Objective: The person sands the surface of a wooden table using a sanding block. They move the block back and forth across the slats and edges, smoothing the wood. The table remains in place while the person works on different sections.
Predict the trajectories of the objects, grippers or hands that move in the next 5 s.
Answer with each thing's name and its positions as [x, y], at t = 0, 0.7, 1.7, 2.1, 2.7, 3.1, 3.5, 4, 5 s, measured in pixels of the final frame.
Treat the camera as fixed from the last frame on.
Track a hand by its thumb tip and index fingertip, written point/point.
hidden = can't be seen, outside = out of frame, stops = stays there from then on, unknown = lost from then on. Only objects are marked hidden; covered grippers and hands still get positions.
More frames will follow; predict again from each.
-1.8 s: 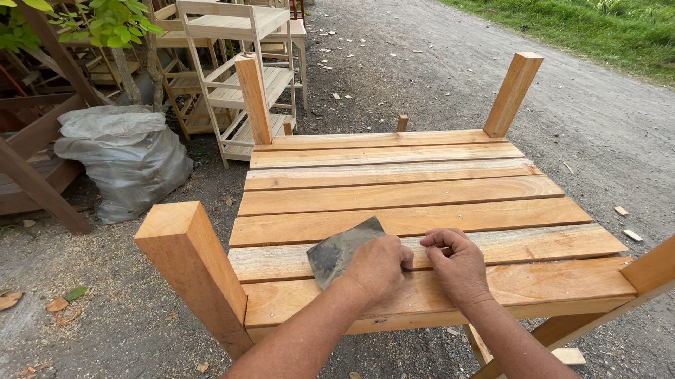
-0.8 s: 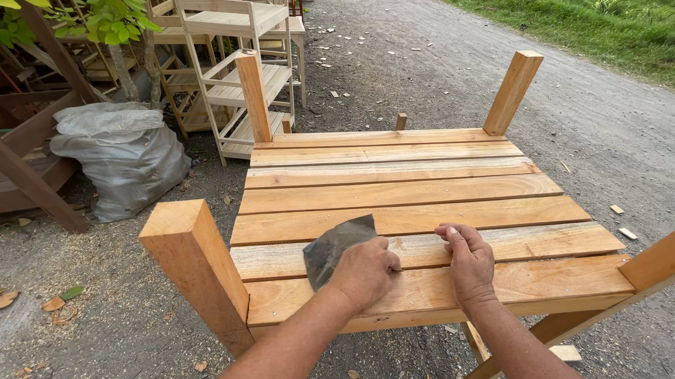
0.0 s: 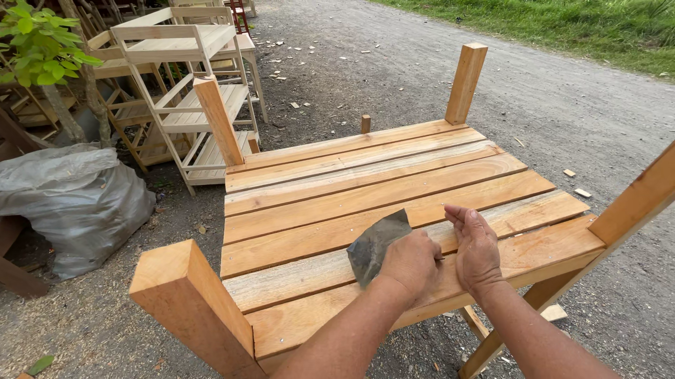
dark gray sandpaper sheet: [378, 244] [375, 244] [518, 208] [478, 209] [480, 208] [500, 205] [531, 193] [547, 185] [494, 199]
left hand: [432, 260]/[435, 260] [435, 258]/[436, 258] [572, 222]/[576, 221] [530, 228]/[535, 229] [536, 226]/[539, 227] [557, 220]/[562, 221] [593, 204]/[585, 207] [608, 193]/[607, 196] [551, 217]/[557, 218]
right hand: [475, 209]/[452, 208] [523, 203]/[494, 206] [623, 196]/[601, 185] [640, 189]/[617, 177] [625, 191]/[605, 181] [624, 192]/[610, 178] [620, 194]/[605, 178] [663, 183]/[625, 181] [604, 187]/[587, 180]

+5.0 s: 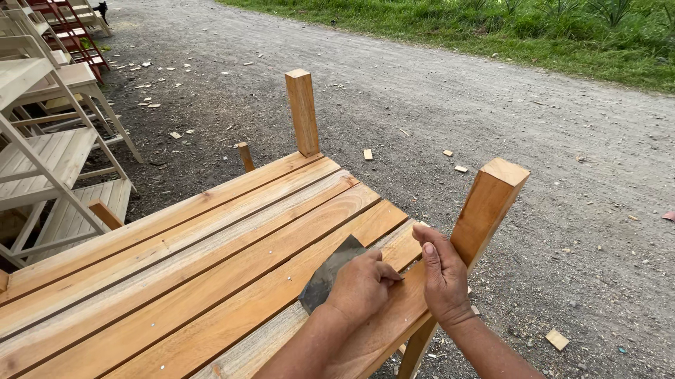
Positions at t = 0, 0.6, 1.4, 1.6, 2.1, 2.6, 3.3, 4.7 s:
dark gray sandpaper sheet: [331, 273] [306, 297] [299, 277] [303, 275] [347, 228] [344, 254] [366, 225] [385, 236]
left hand: [392, 282]/[399, 279] [368, 291]/[361, 265] [348, 297]/[345, 259] [338, 297]/[336, 267] [391, 238]/[379, 212] [379, 271]/[377, 248] [407, 239]/[406, 217] [432, 261]/[441, 238]
right hand: [429, 242]/[417, 229] [418, 241]/[415, 228] [407, 247]/[403, 243] [404, 249]/[404, 242] [399, 249]/[407, 229] [412, 245]/[422, 220] [425, 247]/[437, 216] [424, 251]/[430, 217]

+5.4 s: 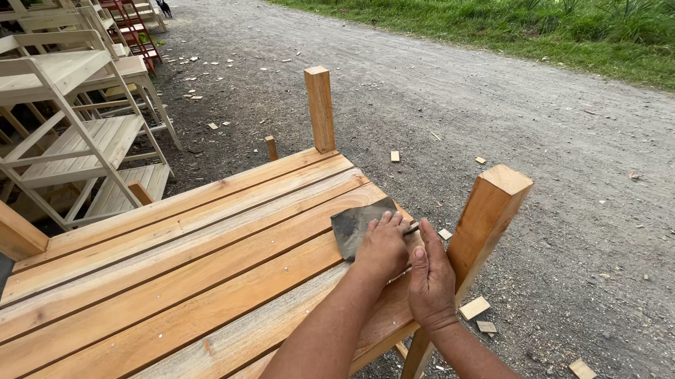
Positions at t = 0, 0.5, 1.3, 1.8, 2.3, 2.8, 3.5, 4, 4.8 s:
dark gray sandpaper sheet: [362, 226] [351, 235] [318, 274] [301, 275] [296, 275] [291, 274] [270, 274] [254, 278] [310, 253]
left hand: [410, 244]/[407, 219] [395, 243]/[395, 227] [363, 286]/[368, 263] [348, 293]/[349, 269] [341, 289]/[345, 265] [336, 292]/[339, 271] [312, 294]/[323, 278] [293, 300]/[305, 286] [349, 268]/[355, 258]
right hand: [418, 247]/[423, 222] [420, 244]/[422, 222] [407, 259]/[406, 234] [401, 251]/[401, 231] [398, 248]/[399, 228] [400, 250]/[400, 229] [398, 249]/[398, 230] [398, 247]/[398, 230] [404, 252]/[401, 230]

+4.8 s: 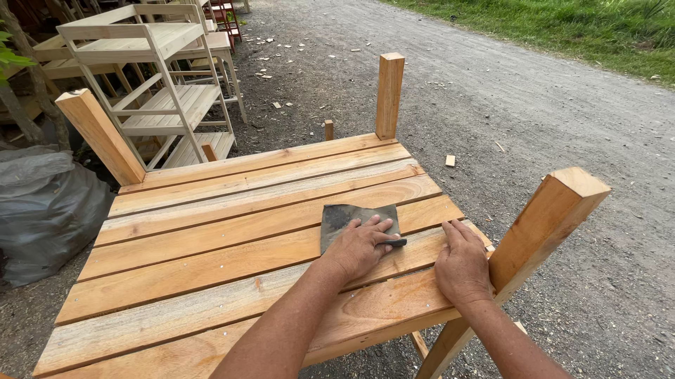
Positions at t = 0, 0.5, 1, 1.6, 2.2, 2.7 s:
dark gray sandpaper sheet: [356, 226] [374, 218] [377, 215] [388, 208] [399, 212] [402, 210]
left hand: [391, 247]/[398, 240] [404, 242]/[413, 238] [410, 236]/[420, 231] [422, 231]/[432, 224] [432, 239]/[443, 230] [437, 233]/[446, 228]
right hand: [448, 244]/[448, 224] [454, 237]/[461, 213] [450, 231]/[456, 214] [446, 229]/[452, 215] [449, 227]/[457, 210] [450, 228]/[458, 209]

